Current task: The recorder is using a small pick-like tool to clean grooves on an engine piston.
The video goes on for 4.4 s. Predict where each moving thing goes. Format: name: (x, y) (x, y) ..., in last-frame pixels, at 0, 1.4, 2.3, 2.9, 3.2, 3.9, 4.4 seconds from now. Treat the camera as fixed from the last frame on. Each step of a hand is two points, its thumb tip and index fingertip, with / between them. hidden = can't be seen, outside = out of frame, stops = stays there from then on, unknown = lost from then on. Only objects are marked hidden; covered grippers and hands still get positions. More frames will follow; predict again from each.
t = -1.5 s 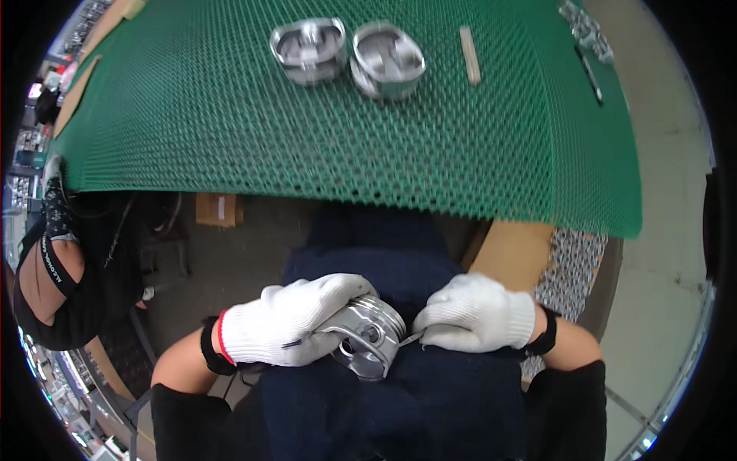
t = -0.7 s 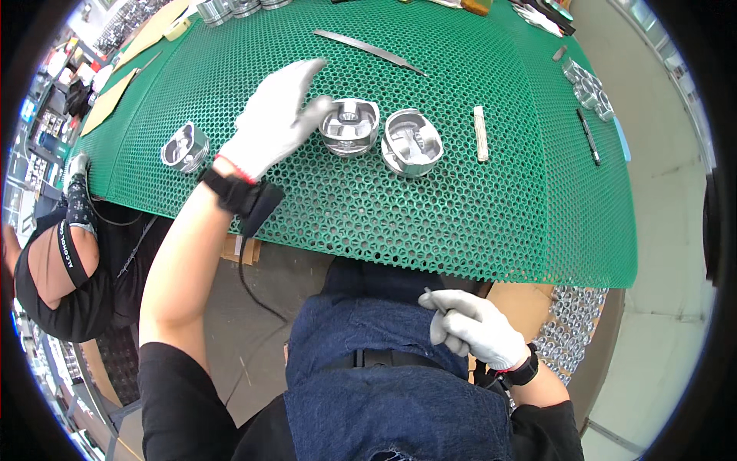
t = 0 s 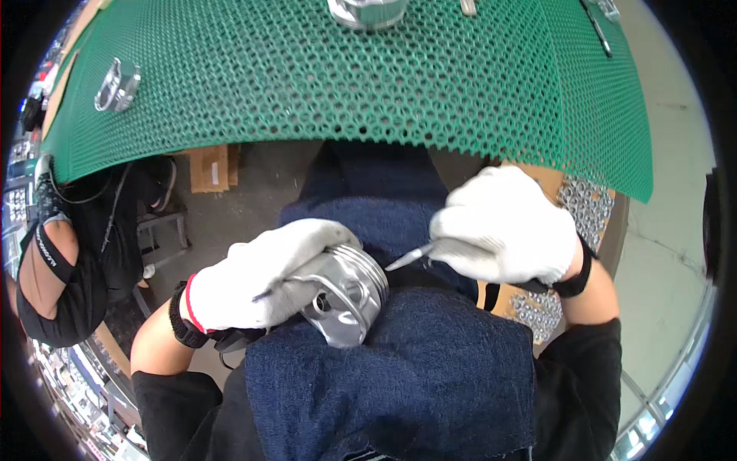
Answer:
silver engine piston: (343, 294) (359, 308) (123, 86) stops
silver engine piston: (367, 10) (367, 10) (367, 10) (355, 293) (362, 312) (352, 257) (358, 307)
metal pick-like scraper tool: (424, 251) (399, 267) (424, 49) (430, 248) (391, 264) (391, 233) (391, 276)
left hand: (305, 284)/(342, 230) (322, 307)/(355, 258) (111, 86)/(103, 75) (313, 275)/(346, 231) (318, 308)/(361, 257) (339, 251)/(340, 191) (323, 302)/(352, 257)
right hand: (436, 257)/(446, 237) (410, 274)/(431, 251) (413, 65)/(400, 18) (438, 249)/(428, 212) (411, 265)/(430, 239) (404, 256)/(365, 190) (411, 276)/(435, 249)

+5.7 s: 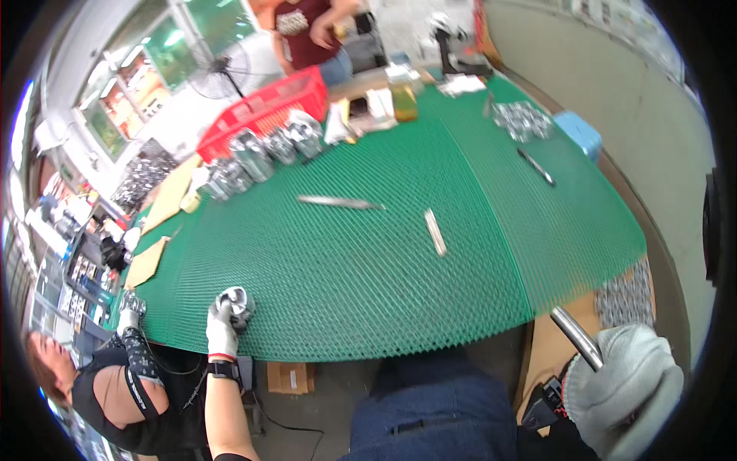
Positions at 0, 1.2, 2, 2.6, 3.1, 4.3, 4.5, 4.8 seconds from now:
silver engine piston: (237, 307) (203, 315) (203, 315) (203, 315) (203, 315) hidden hidden hidden
metal pick-like scraper tool: (579, 340) (450, 318) hidden hidden hidden (585, 281) (560, 164) (526, 118)
left hand: (222, 304)/(221, 297) (242, 352)/(247, 338) (275, 383)/(280, 368) outside outside (335, 379)/(341, 362) (334, 359)/(336, 338) (338, 345)/(330, 329)

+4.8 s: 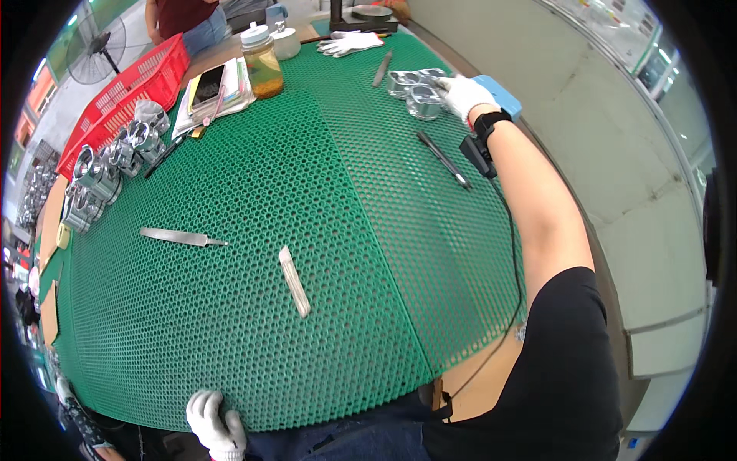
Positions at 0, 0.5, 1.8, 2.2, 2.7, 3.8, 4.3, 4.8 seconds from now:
silver engine piston: hidden hidden (255, 385) (265, 382) (226, 386) outside stops
metal pick-like scraper tool: (442, 88) hidden hidden hidden (383, 442) outside outside outside
left hand: (229, 411)/(214, 396) (231, 411)/(214, 395) (242, 427)/(242, 415) (252, 386)/(262, 372) (217, 396)/(210, 379) outside stops
right hand: (438, 89)/(432, 81) (423, 89)/(415, 84) (350, 429)/(333, 415) (387, 448)/(380, 440) (383, 448)/(383, 445) outside outside outside

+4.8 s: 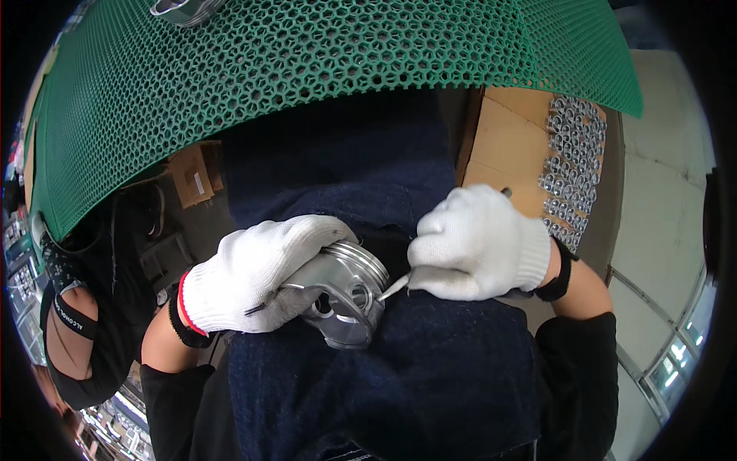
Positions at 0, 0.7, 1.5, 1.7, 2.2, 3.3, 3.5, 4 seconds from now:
silver engine piston: (344, 294) (359, 236) (343, 291) (339, 275) (351, 225) (267, 213) (208, 170) (134, 140)
metal pick-like scraper tool: (402, 284) (393, 208) (404, 287) (405, 288) hidden (638, 229) (700, 282) hidden
left hand: (307, 293)/(343, 237) (336, 242)/(340, 167) (306, 294)/(333, 230) (318, 279)/(323, 195) (326, 236)/(339, 165) (234, 219)/(253, 158) (181, 177)/(187, 130) (118, 141)/(124, 111)
right hand: (411, 284)/(435, 261) (402, 234)/(366, 160) (419, 288)/(424, 270) (417, 283)/(423, 267) (447, 194)/(413, 136) (623, 393)/(625, 372) unknown

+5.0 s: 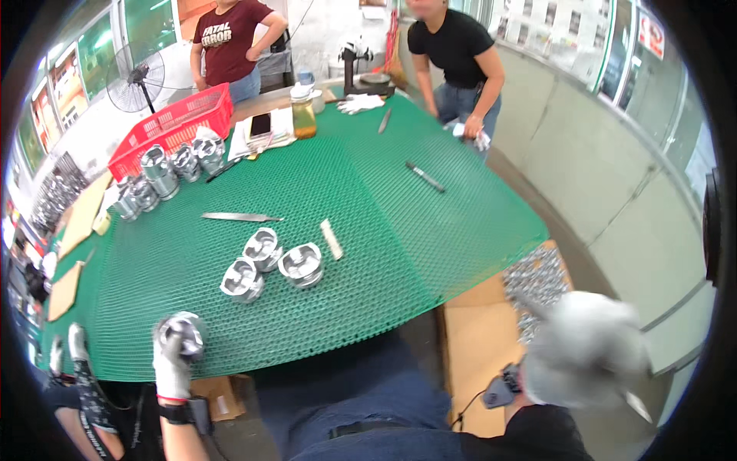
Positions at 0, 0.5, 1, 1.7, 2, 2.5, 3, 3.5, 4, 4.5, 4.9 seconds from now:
silver engine piston: (182, 337) (120, 323) (109, 321) hidden hidden hidden hidden hidden hidden hidden hidden
silver engine piston: (242, 280) (242, 280) (242, 280) (242, 280) (242, 280) (242, 280) (242, 280) (242, 280) (263, 330) (317, 385) (335, 433)
metal pick-like scraper tool: (537, 308) (382, 310) (367, 285) (366, 285) (363, 281) (367, 290) (384, 291) (366, 298) (367, 292) (369, 281) (362, 407)
left hand: (171, 335)/(167, 319) (120, 321)/(112, 319) (222, 347)/(213, 327) (228, 347)/(221, 332) (225, 345)/(220, 331) (227, 349)/(221, 335) (230, 345)/(223, 330) (208, 296)/(205, 285) (241, 334)/(245, 296) (300, 388)/(310, 361) (319, 437)/(334, 410)
right hand: (505, 319)/(510, 306) (387, 319)/(372, 309) (369, 293)/(359, 279) (368, 294)/(360, 280) (367, 294)/(357, 279) (369, 296)/(360, 282) (379, 294)/(371, 281) (371, 306)/(358, 291) (371, 298)/(358, 287) (370, 301)/(360, 291) (368, 406)/(375, 396)

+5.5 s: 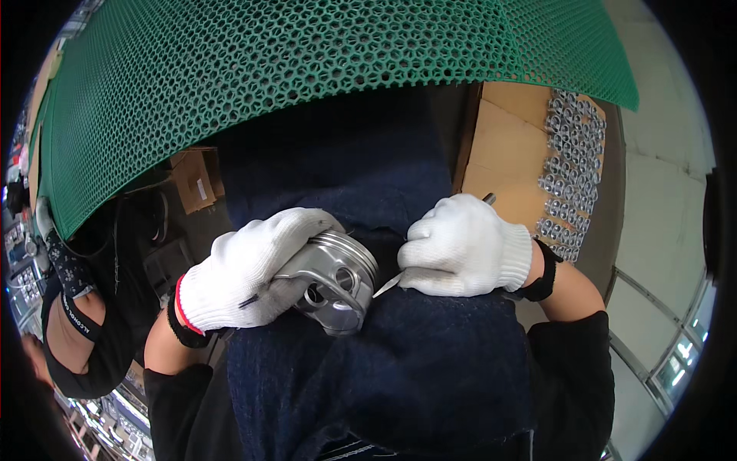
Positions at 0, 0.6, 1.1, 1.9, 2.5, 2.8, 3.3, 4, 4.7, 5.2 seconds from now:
silver engine piston: (335, 282) (307, 279) (328, 295) (256, 278) (94, 145) (103, 137) (38, 142) hidden (143, 108) (79, 143)
metal pick-like scraper tool: (394, 281) (390, 284) (387, 286) (419, 247) outside outside outside (426, 107) (488, 64) (442, 20)
flat off-white stick tool: outside outside outside outside outside outside outside (353, 62) outside outside
left hand: (294, 281)/(329, 229) (302, 259)/(322, 207) (304, 293)/(331, 242) (292, 264)/(298, 209) (125, 148)/(103, 105) (101, 148)/(98, 112) (66, 153)/(39, 146) (86, 209)/(72, 84) (185, 107)/(152, 47) (63, 140)/(54, 135)
right hand: (406, 284)/(423, 263) (417, 217)/(405, 198) (405, 283)/(426, 257) (415, 260)/(417, 247) outside outside outside (417, 97)/(378, 37) (425, 49)/outside (438, 27)/(450, 18)

